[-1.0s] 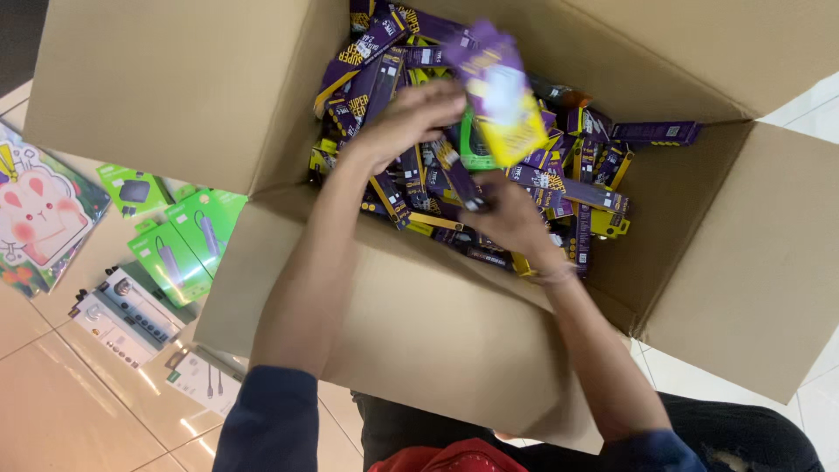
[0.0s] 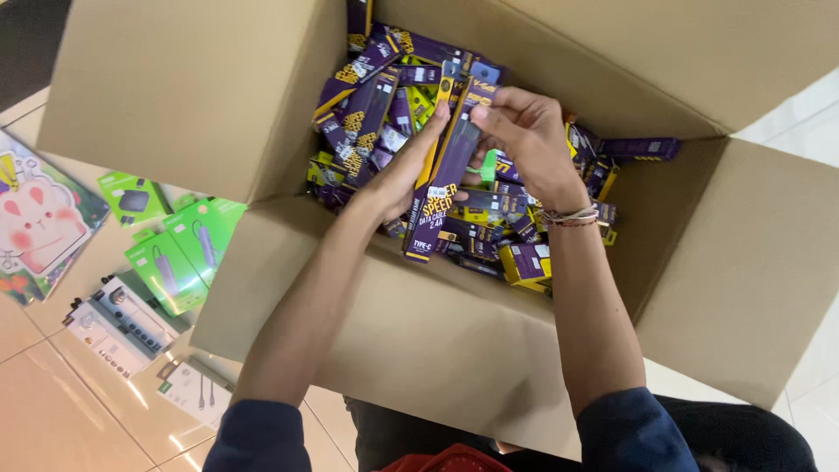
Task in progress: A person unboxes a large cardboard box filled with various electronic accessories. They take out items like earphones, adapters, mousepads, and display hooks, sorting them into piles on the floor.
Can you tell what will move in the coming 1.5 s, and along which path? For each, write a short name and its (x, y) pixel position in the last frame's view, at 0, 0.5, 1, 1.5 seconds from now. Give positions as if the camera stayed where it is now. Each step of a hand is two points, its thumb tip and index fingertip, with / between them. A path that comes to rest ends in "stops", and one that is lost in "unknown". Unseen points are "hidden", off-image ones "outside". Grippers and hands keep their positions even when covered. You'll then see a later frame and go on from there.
bunch of long purple and yellow cable boxes: (443, 164) (329, 113) (424, 133) (321, 107)
left hand: (443, 112)/(487, 153) (327, 60)/(348, 77) (419, 89)/(444, 111) (312, 65)/(337, 79)
right hand: (474, 117)/(479, 132) (370, 230)/(379, 212) (451, 120)/(453, 125) (405, 189)/(401, 181)

